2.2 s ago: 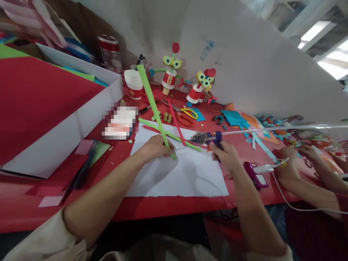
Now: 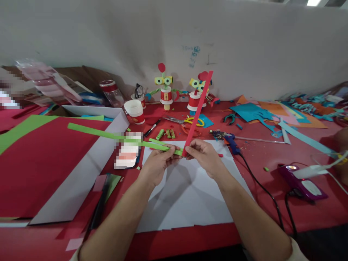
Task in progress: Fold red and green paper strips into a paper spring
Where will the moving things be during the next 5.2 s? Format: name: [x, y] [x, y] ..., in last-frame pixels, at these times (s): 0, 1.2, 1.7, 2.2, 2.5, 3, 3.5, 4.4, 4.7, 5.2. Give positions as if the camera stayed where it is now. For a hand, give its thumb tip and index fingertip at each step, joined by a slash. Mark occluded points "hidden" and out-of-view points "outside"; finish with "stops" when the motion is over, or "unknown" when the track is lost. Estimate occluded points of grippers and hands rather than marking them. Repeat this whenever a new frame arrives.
green paper strip: [128, 139] [121, 146] [123, 147] [128, 150] [124, 150] [126, 150] [130, 149] [249, 191] [249, 161] [223, 131]
red paper strip: [197, 115] [186, 111] [185, 108] [183, 106] [184, 107] [184, 109] [183, 111] [175, 108] [163, 103] [146, 112]
left hand: [178, 146]/[178, 149] [180, 152]/[174, 149] [181, 153]/[175, 149] [181, 152]/[176, 149] [182, 152]/[177, 149] [182, 152]/[178, 149] [181, 152]/[174, 149] [183, 152]/[178, 150] [181, 151]/[179, 149] [180, 150]/[177, 150]
right hand: [184, 147]/[187, 150] [182, 149]/[182, 151] [182, 151]/[182, 151] [181, 150]/[181, 151] [182, 149]/[182, 151] [182, 149]/[182, 151] [183, 149]/[182, 150] [179, 154]/[180, 153] [178, 156]/[176, 153] [179, 154]/[179, 153]

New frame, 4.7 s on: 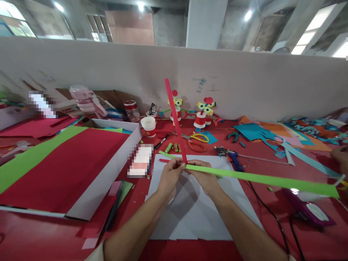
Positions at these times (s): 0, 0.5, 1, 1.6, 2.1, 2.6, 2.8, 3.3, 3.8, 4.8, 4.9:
green paper strip: [247, 176] [224, 148] [203, 134] [198, 136] [200, 124] [197, 127] [197, 129] [191, 126] [186, 122] [194, 132] [194, 132]
red paper strip: [177, 123] [163, 129] [155, 150] [153, 151] [149, 154] [151, 152] [148, 152] [147, 159] [148, 160] [145, 159] [134, 163]
right hand: [185, 167]/[183, 165] [186, 165]/[186, 165] [191, 161]/[190, 165] [193, 158]/[191, 163] [188, 163]/[188, 164] [189, 161]/[188, 162] [189, 161]/[189, 163] [186, 166]/[185, 160] [188, 165]/[186, 161] [189, 162]/[190, 164] [189, 162]/[190, 164]

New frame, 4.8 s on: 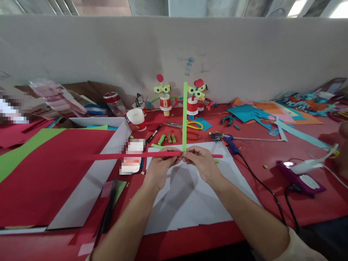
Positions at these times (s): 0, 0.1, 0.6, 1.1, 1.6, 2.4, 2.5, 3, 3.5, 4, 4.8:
green paper strip: [185, 119] [185, 119] [177, 114] [164, 115] [152, 130] [145, 135] [145, 136] [134, 144] [138, 146] [137, 149] [133, 154]
red paper strip: [133, 155] [120, 162] [251, 175] [228, 138] [216, 121] [203, 120] [207, 116] [193, 118] [192, 110] [186, 108] [184, 112]

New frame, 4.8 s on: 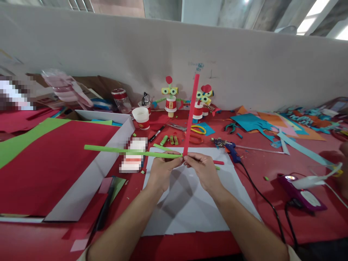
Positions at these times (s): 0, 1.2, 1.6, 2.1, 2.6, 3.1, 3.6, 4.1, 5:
green paper strip: [136, 152] [207, 207] [243, 164] [228, 147] [212, 132] [215, 121] [208, 123] [213, 119] [221, 129]
red paper strip: [191, 116] [184, 118] [175, 118] [168, 125] [154, 127] [146, 136] [149, 148] [153, 145] [145, 129]
left hand: [185, 158]/[180, 156] [185, 161]/[179, 158] [183, 158]/[178, 154] [183, 155]/[181, 156] [183, 156]/[179, 155] [185, 158]/[183, 155] [183, 156]/[182, 155] [146, 137]/[146, 140] [186, 159]/[185, 160]

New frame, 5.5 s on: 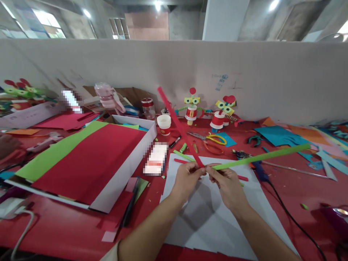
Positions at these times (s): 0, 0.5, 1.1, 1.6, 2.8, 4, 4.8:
green paper strip: [257, 158] [188, 125] [223, 129] [213, 129] [220, 128] [218, 140] [213, 132]
red paper strip: [181, 130] [122, 115] [171, 151] [165, 158] [167, 159] [168, 157] [157, 161]
left hand: [208, 169]/[207, 173] [165, 146]/[163, 147] [206, 166]/[202, 166] [206, 166]/[203, 166] [205, 168]/[201, 166] [210, 173]/[204, 168] [208, 171]/[204, 166]
right hand: [207, 168]/[208, 173] [267, 146]/[270, 155] [204, 170]/[202, 169] [206, 169]/[203, 166] [205, 171]/[207, 169] [213, 164]/[210, 171] [210, 167]/[207, 169]

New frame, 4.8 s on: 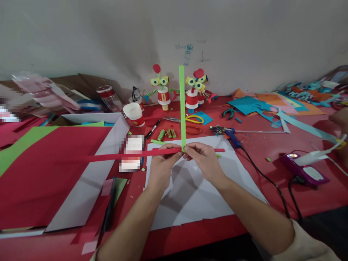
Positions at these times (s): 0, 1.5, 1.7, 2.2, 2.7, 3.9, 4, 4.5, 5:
green paper strip: [183, 110] [166, 117] [162, 115] [156, 126] [140, 137] [153, 130] [154, 124] [159, 121] [156, 121]
red paper strip: [124, 156] [229, 136] [229, 135] [215, 124] [211, 109] [206, 108] [207, 110] [216, 104] [214, 102]
left hand: [184, 153]/[180, 148] [181, 150]/[177, 147] [179, 148]/[177, 149] [183, 149]/[180, 151] [180, 151]/[179, 154] [182, 151]/[182, 147] [179, 150]/[179, 146] [120, 137]/[140, 124] [153, 137]/[156, 131]
right hand: [185, 147]/[183, 150] [181, 150]/[180, 152] [181, 151]/[179, 153] [182, 149]/[183, 152] [179, 151]/[181, 152] [189, 142]/[191, 145] [191, 140]/[193, 143] [195, 138]/[198, 141] [193, 139]/[197, 140]

